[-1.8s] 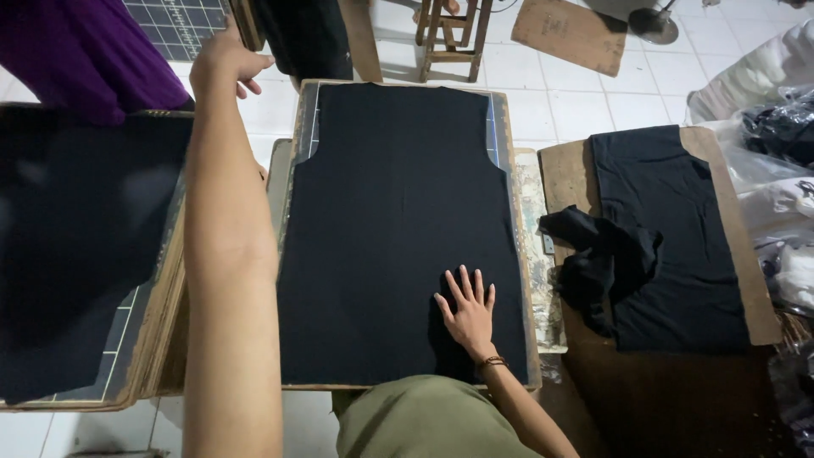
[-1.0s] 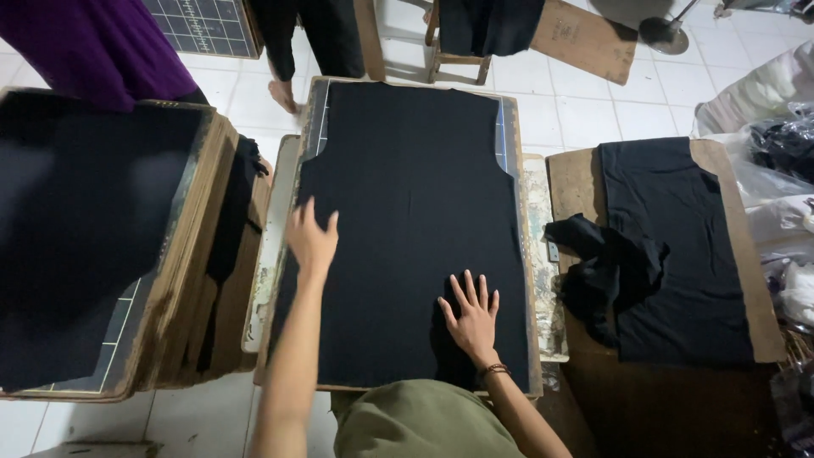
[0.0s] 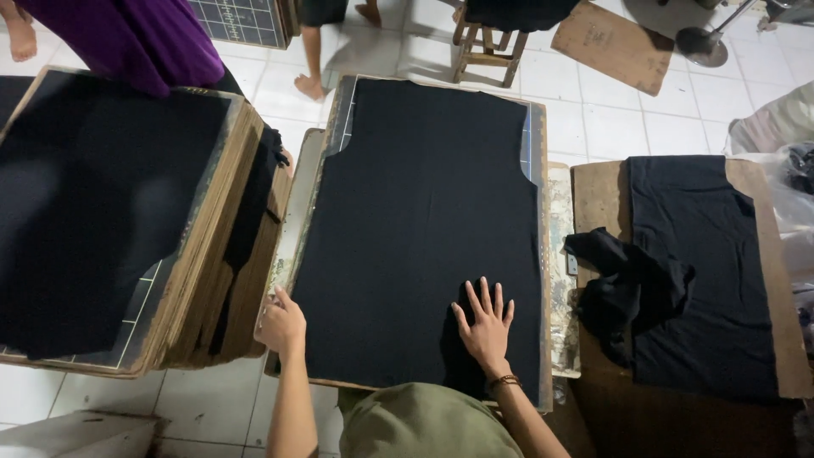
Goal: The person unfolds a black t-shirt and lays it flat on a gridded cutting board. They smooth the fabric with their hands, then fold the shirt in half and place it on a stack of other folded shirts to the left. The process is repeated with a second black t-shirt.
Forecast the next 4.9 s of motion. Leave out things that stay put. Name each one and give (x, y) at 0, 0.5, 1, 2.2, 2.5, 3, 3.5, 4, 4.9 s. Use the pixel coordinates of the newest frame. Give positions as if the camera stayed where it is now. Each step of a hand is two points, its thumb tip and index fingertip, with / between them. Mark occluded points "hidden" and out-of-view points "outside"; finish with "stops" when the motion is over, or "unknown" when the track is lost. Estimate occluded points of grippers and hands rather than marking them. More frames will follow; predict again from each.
left hand: (277, 289)/(271, 303) (276, 290)/(277, 303) (277, 291)/(279, 305) (277, 291)/(282, 304) (274, 293)/(279, 302) (238, 309)/(249, 310) (191, 386)/(201, 397) (196, 277)/(195, 284) (186, 226)/(179, 228)
right hand: (454, 308)/(466, 284) (454, 309)/(466, 284) (454, 309)/(465, 285) (453, 310)/(465, 285) (452, 310)/(465, 286) (452, 312)/(465, 288) (452, 307)/(465, 285) (317, 208)/(323, 194) (299, 232)/(316, 216)

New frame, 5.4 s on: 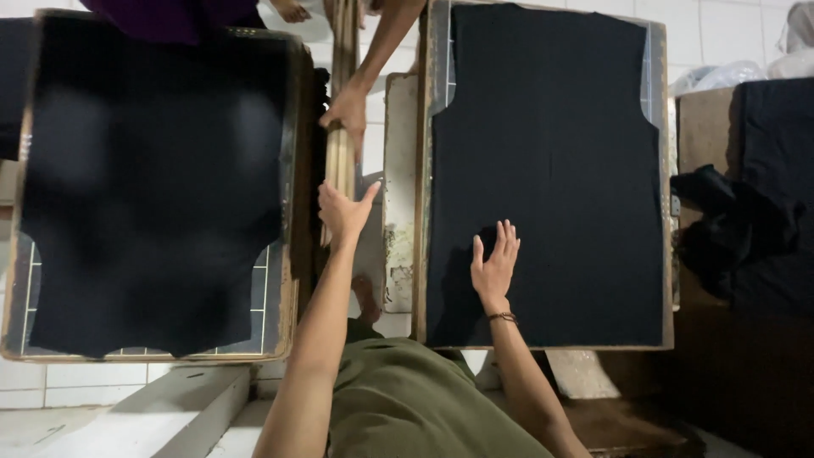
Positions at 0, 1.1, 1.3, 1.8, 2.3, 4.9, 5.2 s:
bundle of thin wooden boards: (340, 134) (328, 162) (341, 149) (369, 159) (366, 151) hidden hidden
left hand: (376, 184)/(324, 182) (341, 231)/(310, 210) (356, 230)/(326, 209) (357, 230)/(354, 231) (359, 234)/(354, 234) unknown

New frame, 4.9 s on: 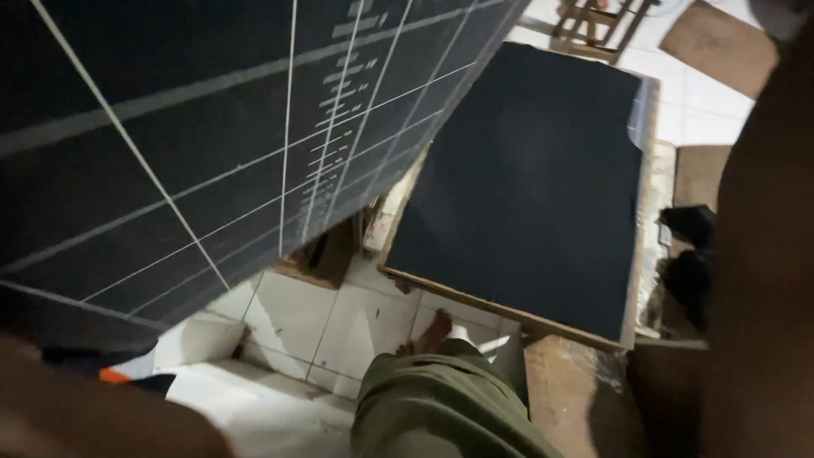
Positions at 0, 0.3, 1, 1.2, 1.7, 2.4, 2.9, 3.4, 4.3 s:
black gridded board: hidden (409, 168) (525, 182) (527, 176) (532, 175) (528, 180) (533, 171) stops
black t-shirt panel: (689, 248) (689, 248) (689, 248) (689, 248) (689, 248) (689, 248) (689, 248) (689, 248) (739, 252)

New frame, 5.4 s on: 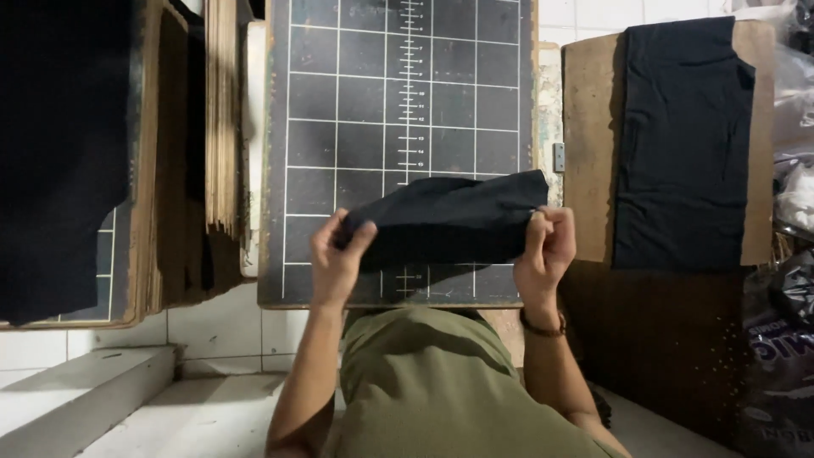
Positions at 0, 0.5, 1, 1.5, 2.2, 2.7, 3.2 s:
black t-shirt panel: (445, 221) (424, 235) (447, 207) (476, 151) (459, 176) (433, 64) (418, 59)
left hand: (378, 228)/(367, 229) (339, 253)/(335, 214) (338, 192)/(336, 169) (369, 121)/(355, 84) (422, 63)/(406, 21) outside outside
right hand: (547, 216)/(539, 227) (518, 189)/(521, 195) (560, 169)/(551, 177) (606, 118)/(634, 101) (535, 222)/(535, 176) (755, 67)/(787, 65) (685, 69)/(723, 67)

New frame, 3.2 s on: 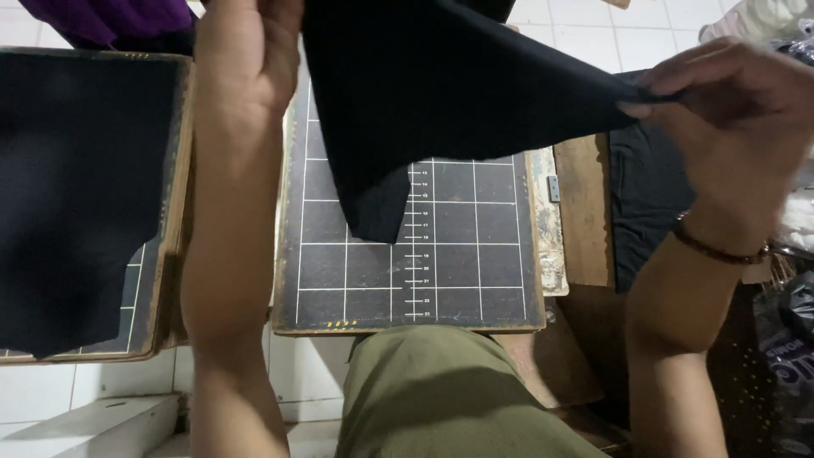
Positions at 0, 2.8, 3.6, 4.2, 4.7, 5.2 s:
black t-shirt panel: (426, 95) (404, 235) (403, 191) (405, 67) outside (410, 30)
left hand: outside (289, 290)/(280, 295) (228, 162)/(222, 166) unknown
right hand: (637, 90)/(664, 86) (546, 297)/(549, 279) (597, 167)/(588, 179) unknown

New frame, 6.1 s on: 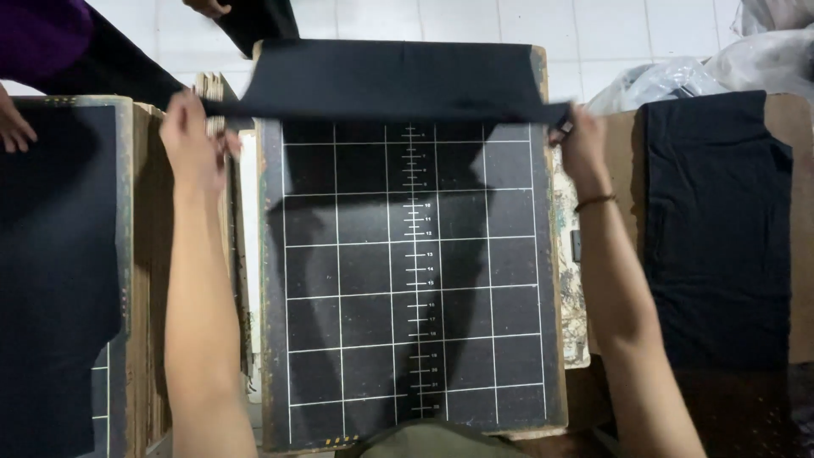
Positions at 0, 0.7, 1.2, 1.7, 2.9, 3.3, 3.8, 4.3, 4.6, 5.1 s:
black t-shirt panel: (394, 83) (400, 133) (403, 139) (405, 137) (406, 178) (404, 200) (405, 210) (408, 223) (409, 227) (408, 237)
left hand: (194, 97)/(210, 102) (257, 209)/(267, 216) (259, 210)/(268, 216) (259, 210)/(269, 216) (263, 288)/(272, 294) (266, 317)/(273, 323) (265, 341)/(273, 347) (267, 355)/(275, 359) (268, 363)/(276, 366) (268, 379)/(276, 380)
right hand: (572, 101)/(558, 111) (527, 193)/(525, 191) (540, 211)/(533, 195) (540, 200)/(531, 192) (557, 262)/(546, 270) (559, 294)/(548, 300) (559, 316)/(549, 323) (561, 331)/(551, 337) (561, 338)/(551, 341) (561, 348)/(550, 354)

